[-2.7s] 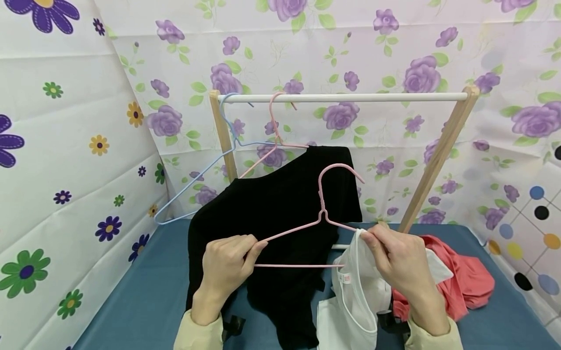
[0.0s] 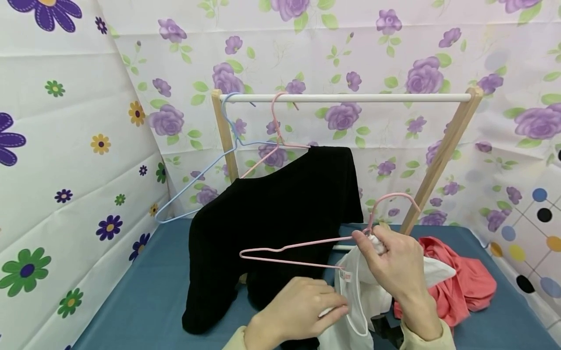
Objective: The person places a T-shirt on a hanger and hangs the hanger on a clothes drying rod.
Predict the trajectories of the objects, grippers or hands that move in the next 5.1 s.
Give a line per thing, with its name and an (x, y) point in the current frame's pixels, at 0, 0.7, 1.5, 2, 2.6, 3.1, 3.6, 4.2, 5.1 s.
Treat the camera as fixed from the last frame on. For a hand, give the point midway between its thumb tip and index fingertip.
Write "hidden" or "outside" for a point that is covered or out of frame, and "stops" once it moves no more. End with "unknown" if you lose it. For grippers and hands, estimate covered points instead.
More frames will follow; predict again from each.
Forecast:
pink wire hanger: (367, 233) (373, 232) (399, 229) (398, 230) (402, 233) (397, 236) (392, 235) (389, 229) (368, 235)
white T-shirt: (365, 297) (367, 290) (357, 282) (344, 277) (335, 276) (329, 279) (332, 279) (333, 274) (336, 290)
left hand: (342, 306) (348, 339) (305, 286) (286, 272) (262, 262) (257, 260) (283, 246) (283, 244) (291, 261)
right hand: (360, 245) (364, 243) (386, 238) (384, 238) (387, 240) (384, 245) (379, 243) (375, 239) (356, 244)

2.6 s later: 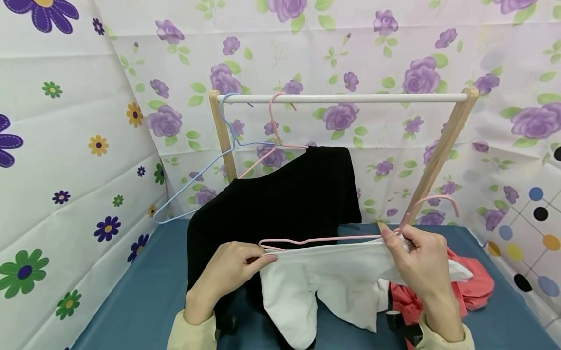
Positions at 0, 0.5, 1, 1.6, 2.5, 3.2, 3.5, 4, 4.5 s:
pink wire hanger: (399, 232) (394, 236) (389, 235) (386, 229) (365, 235) (348, 240) (347, 240) (342, 244) (329, 234)
white T-shirt: (333, 276) (327, 279) (330, 278) (331, 273) (334, 290) (329, 296) (329, 296) (321, 297) (320, 291)
left hand: (260, 263) (256, 260) (281, 246) (281, 244) (289, 261) (292, 263) (294, 263) (290, 261) (282, 255)
right hand: (384, 240) (381, 244) (376, 243) (372, 239) (353, 244) (341, 251) (338, 251) (335, 252) (339, 248)

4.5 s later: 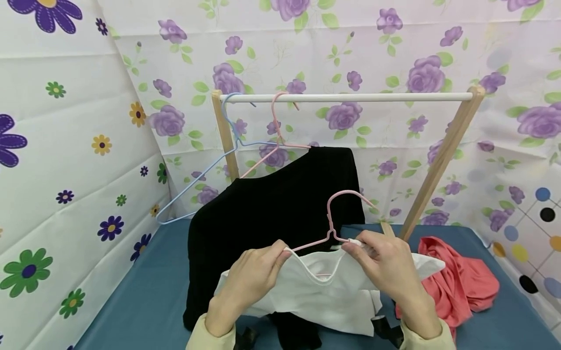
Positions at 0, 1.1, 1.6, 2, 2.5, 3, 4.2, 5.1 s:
pink wire hanger: (332, 234) (320, 222) (323, 219) (322, 214) (315, 206) (311, 202) (309, 197) (312, 192)
white T-shirt: (323, 292) (320, 282) (321, 279) (315, 278) (310, 273) (309, 269) (308, 268) (310, 264)
left hand: (285, 255) (275, 247) (271, 246) (263, 244) (252, 241) (249, 240) (250, 238) (254, 237)
right hand: (343, 248) (362, 246) (367, 247) (367, 245) (379, 236) (397, 221) (412, 196) (411, 204)

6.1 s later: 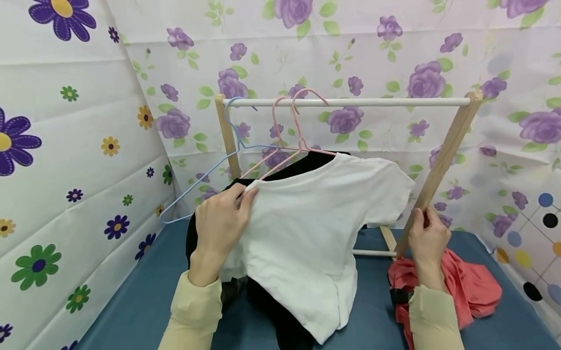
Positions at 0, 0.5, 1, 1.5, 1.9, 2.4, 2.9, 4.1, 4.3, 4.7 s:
blue wire hanger: (238, 152) (238, 152) (238, 152) (238, 152) (238, 152) (238, 152) (238, 152) (233, 146) (230, 143) (210, 144)
left hand: (250, 195) (251, 189) (257, 191) (259, 195) (259, 192) (244, 197) (209, 175) (199, 179) (195, 179) (177, 185)

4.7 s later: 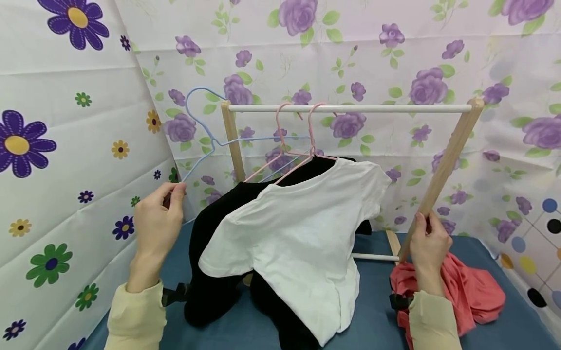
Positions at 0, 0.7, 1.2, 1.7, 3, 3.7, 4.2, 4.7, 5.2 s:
blue wire hanger: (216, 148) (185, 166) (162, 173) (156, 176) (195, 181) (240, 188) (262, 193) (284, 201) (297, 205)
coral red T-shirt: (461, 296) (461, 296) (461, 296) (461, 296) (461, 296) (461, 296) (461, 296) (426, 291) (426, 286)
left hand: (184, 187) (168, 213) (151, 221) (144, 222) (170, 223) (204, 222) (222, 223) (240, 228) (250, 230)
right hand: (414, 210) (413, 211) (413, 211) (423, 213) (446, 245) (428, 244) (420, 242) (422, 242) (430, 228)

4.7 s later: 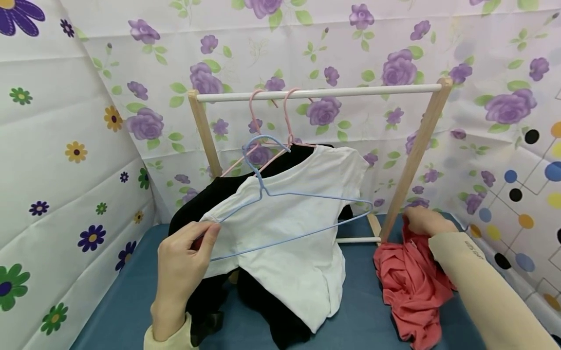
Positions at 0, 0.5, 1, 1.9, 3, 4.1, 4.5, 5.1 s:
blue wire hanger: (264, 194) (277, 198) (281, 199) (281, 195) (278, 188) (285, 192) stops
coral red T-shirt: (416, 279) (419, 276) (415, 277) (397, 284) (349, 279) hidden hidden hidden
left hand: (218, 227) (230, 228) (233, 228) (232, 227) (234, 224) (241, 223) stops
right hand: (400, 223) (407, 209) (415, 198) (401, 173) (381, 184) (382, 206) (378, 203) (384, 199)

